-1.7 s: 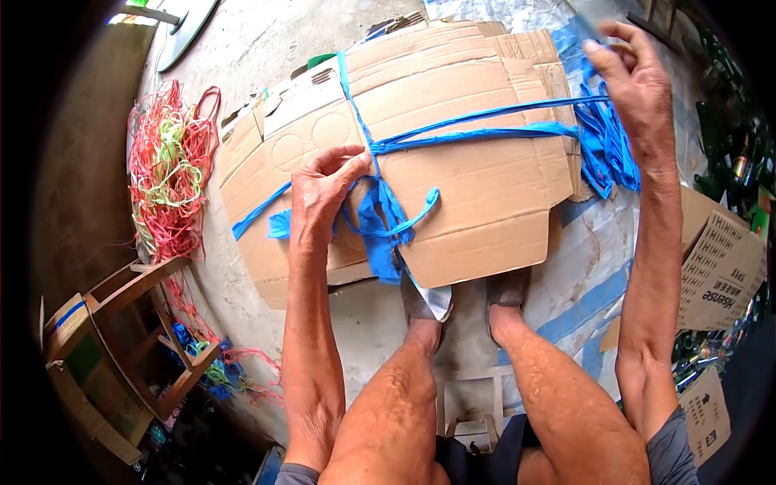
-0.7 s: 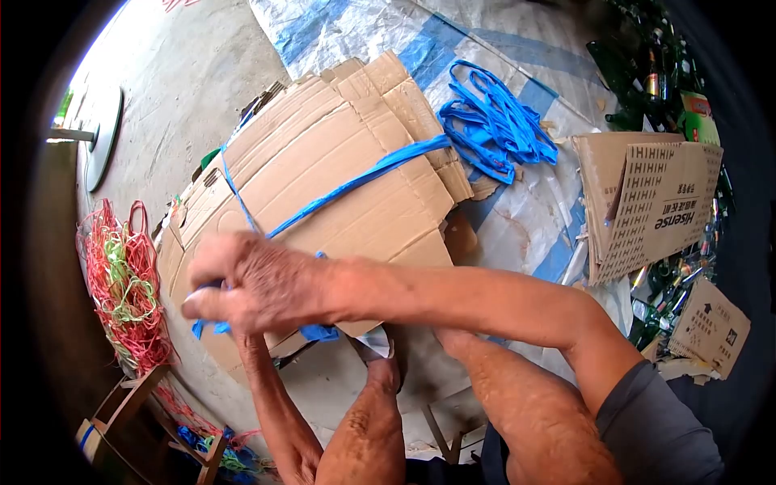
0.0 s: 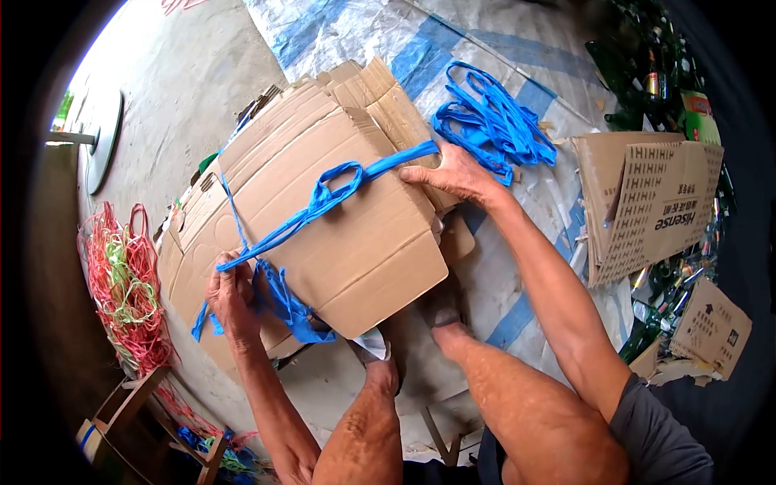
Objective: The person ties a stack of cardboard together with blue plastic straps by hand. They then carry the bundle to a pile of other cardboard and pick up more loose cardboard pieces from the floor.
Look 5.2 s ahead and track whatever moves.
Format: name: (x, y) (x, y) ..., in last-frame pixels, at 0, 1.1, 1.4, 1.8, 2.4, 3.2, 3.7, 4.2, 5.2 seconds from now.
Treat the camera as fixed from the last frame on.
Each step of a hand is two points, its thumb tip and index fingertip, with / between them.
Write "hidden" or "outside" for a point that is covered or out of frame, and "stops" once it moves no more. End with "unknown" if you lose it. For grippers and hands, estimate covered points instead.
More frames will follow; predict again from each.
blue plastic strap: (309, 212) (308, 215) (304, 219) (315, 203) (259, 246) (303, 210) (316, 207) (325, 204) (297, 216)
left hand: (222, 256)/(238, 256) (224, 257)/(241, 262) (218, 259)/(235, 261) (221, 259)/(238, 263) (263, 255)/(250, 244) (269, 251)/(255, 240) (271, 245)/(255, 235) (274, 242)/(259, 233) (271, 248)/(256, 240)
right hand: (401, 178)/(421, 135) (399, 180)/(421, 138) (413, 170)/(439, 135) (263, 275)/(237, 239) (197, 225)/(221, 250) (347, 99)/(371, 121) (364, 108)/(377, 127) (362, 120)/(373, 140) (328, 62)/(356, 93)

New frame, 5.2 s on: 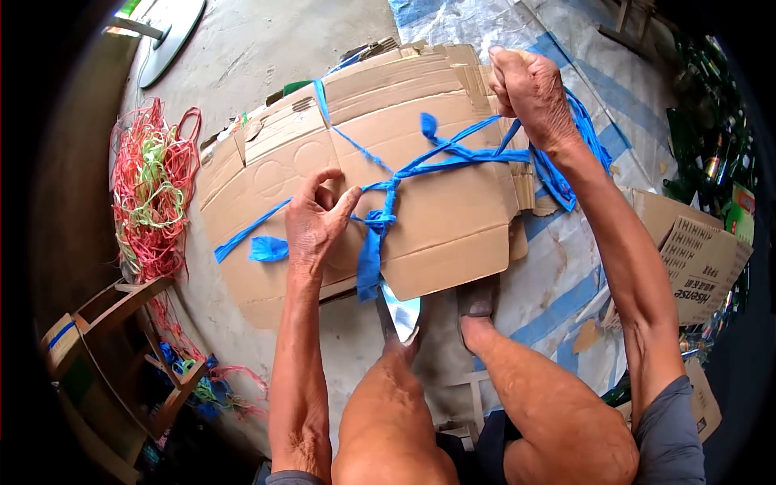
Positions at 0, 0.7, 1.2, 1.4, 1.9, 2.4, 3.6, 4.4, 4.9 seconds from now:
blue plastic strap: (406, 172) (382, 217) (436, 244) (408, 244) (178, 296) (205, 245) (225, 187) (320, 207) (303, 215)
left hand: (356, 193)/(340, 180) (181, 203)/(201, 209) (164, 231)/(184, 220) (204, 242)/(207, 232) (84, 374)/(67, 319) (272, 236)/(240, 223) (229, 209)/(240, 218) (322, 206)/(315, 191) (308, 209)/(304, 202)
right hand: (496, 50)/(507, 88) (301, 136)/(292, 128) (227, 272)/(273, 256) (211, 267)/(235, 241) (180, 223)/(231, 240) (190, 215)/(236, 246) (194, 171)/(235, 210) (214, 304)/(218, 294) (194, 398)/(206, 386)

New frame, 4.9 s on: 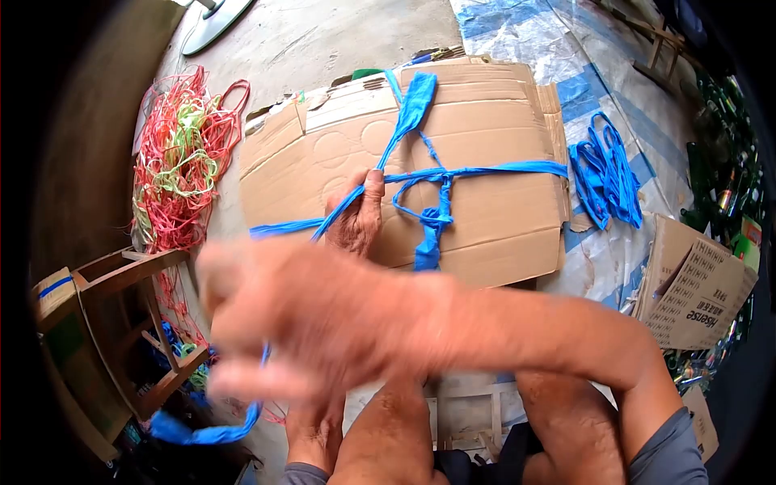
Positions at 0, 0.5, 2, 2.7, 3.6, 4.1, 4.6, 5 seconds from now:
blue plastic strap: (406, 177) (391, 171) (389, 178) (396, 174) (385, 184) (394, 173) (396, 168) (396, 166)
left hand: (384, 184)/(375, 179) (376, 165)/(378, 182) (377, 173)/(385, 160) (376, 171)/(380, 185) (384, 177)/(386, 166) (380, 178)/(379, 167) (340, 161)/(342, 170) (294, 101)/(314, 147)
right hand: (245, 366)/(264, 353) (394, 146)/(406, 153) (374, 145)/(373, 165) (397, 139)/(380, 134) (385, 152)/(390, 178) (381, 135)/(372, 134) (406, 102)/(384, 100) (404, 103)/(381, 104)

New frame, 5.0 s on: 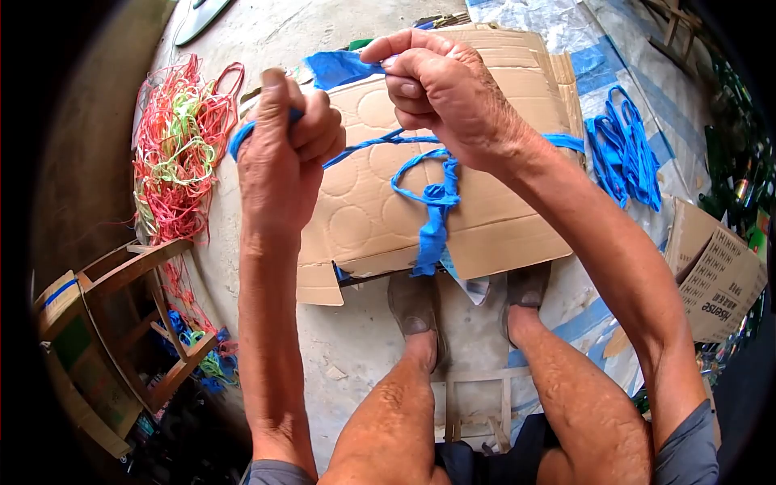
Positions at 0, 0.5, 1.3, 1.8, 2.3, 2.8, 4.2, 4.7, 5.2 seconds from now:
blue plastic strap: (388, 138) (398, 151) (400, 151) (399, 150) (385, 145) (403, 141) (451, 142) (411, 158) (418, 144)
left hand: (264, 74)/(290, 122) (298, 111)/(301, 146) (302, 120)/(305, 149) (304, 117)/(305, 147) (390, 12)/(383, 61) outside/(332, 30) (410, 152)/(390, 122) (406, 134)/(412, 151) (409, 138)/(409, 145)
right hand: (395, 65)/(369, 68) (445, 89)/(430, 97) (446, 97)/(435, 103) (445, 99)/(434, 102) (368, 130)/(378, 126) (405, 105)/(416, 123) (316, 120)/(302, 116) (417, 137)/(433, 137) (444, 251)/(459, 247)

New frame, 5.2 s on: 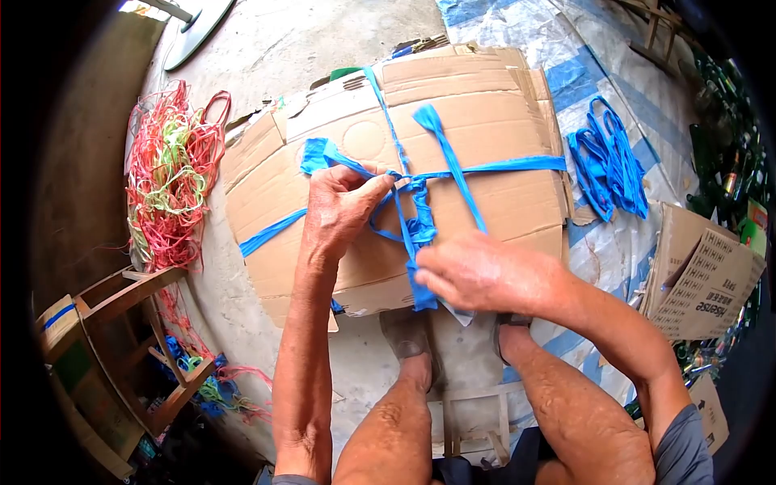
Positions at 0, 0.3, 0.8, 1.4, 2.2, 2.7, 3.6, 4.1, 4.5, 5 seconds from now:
left hand: (389, 173)/(390, 179) (380, 177)/(381, 171) (379, 167)/(386, 153) (380, 165)/(377, 159) (388, 180)/(385, 168) (361, 195)/(354, 193) (431, 325)/(453, 303) (389, 417)/(395, 408) outside/(369, 474) outside
right hand: (427, 282)/(442, 277) (431, 330)/(443, 309) (405, 154)/(393, 156) (393, 151)/(397, 160) (415, 182)/(436, 186) (445, 165)/(448, 159) (481, 164)/(485, 159) (595, 380)/(588, 371) (649, 484)/(639, 462) outside

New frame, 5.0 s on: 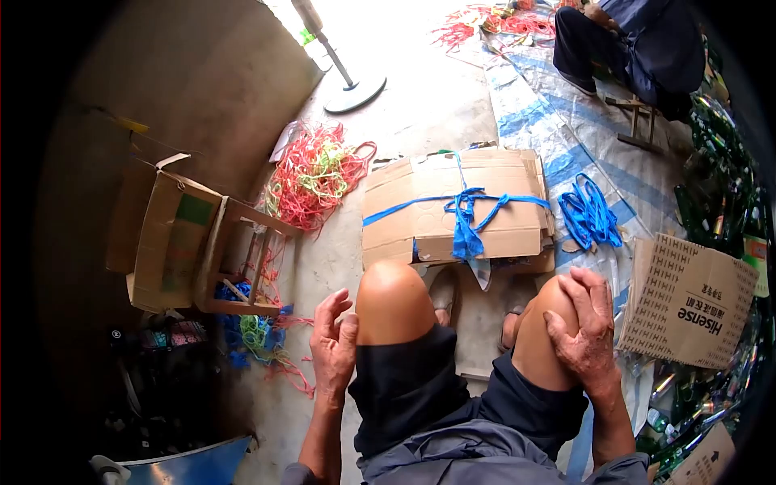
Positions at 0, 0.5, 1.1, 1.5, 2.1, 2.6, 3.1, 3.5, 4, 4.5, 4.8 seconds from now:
stack of flattened cardboard: (457, 209) (457, 209) (457, 209) (457, 209) (457, 209) (471, 208) (468, 207) (460, 211) (416, 188) (414, 149) (421, 137)
blue plastic strap: (461, 198) (461, 198) (461, 198) (461, 198) (461, 198) (477, 201) (471, 202) (461, 198) (428, 163) (413, 114) (419, 100)
left hand: (355, 315)/(344, 291) (403, 268)/(401, 254) (415, 229)/(420, 219) (420, 249)/(423, 244) (471, 197)/(475, 181) (474, 189)/(474, 186) (468, 185)/(463, 191) (438, 172)/(430, 178) (392, 132)/(380, 140) (380, 85)/(366, 96) (381, 76)/(369, 88)
right hand: (559, 317)/(568, 280) (542, 286)/(537, 273) (506, 218)/(499, 208) (520, 259)/(524, 250) (531, 299)/(538, 292) (529, 313)/(536, 307) (530, 308)/(536, 303) (533, 321)/(539, 319) (614, 358)/(611, 364) outside outside

